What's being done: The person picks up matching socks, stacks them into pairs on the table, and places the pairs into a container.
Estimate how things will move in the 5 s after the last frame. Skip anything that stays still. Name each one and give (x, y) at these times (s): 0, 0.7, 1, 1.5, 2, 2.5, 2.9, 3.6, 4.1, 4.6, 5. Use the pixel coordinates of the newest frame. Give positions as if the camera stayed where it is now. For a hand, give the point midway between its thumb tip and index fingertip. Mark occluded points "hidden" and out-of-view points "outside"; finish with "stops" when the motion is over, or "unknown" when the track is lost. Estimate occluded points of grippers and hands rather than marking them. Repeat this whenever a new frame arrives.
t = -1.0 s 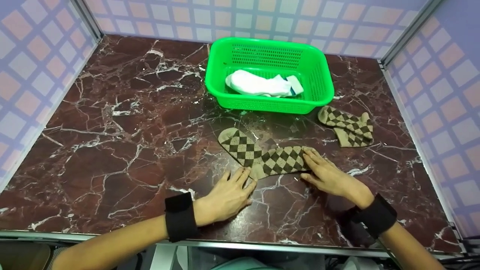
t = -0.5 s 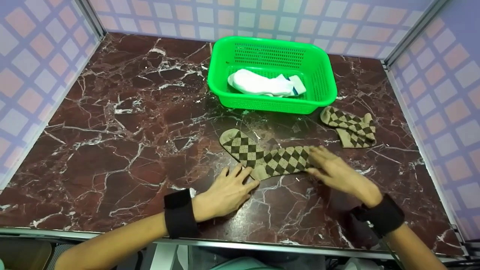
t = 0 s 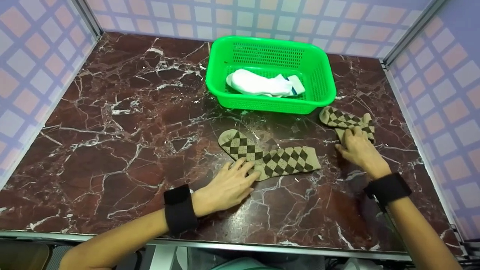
brown argyle sock: (351, 123) (345, 128) (347, 126) (350, 128) (338, 125) (345, 130) (281, 146) (267, 157) stops
left hand: (254, 178) (259, 174) (267, 168) (276, 161) (307, 161) (275, 148) (232, 117) (222, 121) (221, 135) (218, 137) (222, 130)
right hand: (339, 139) (350, 136) (359, 114) (381, 90) (384, 88) (396, 103) (355, 125) (321, 158) (317, 160) (314, 158) (316, 155)

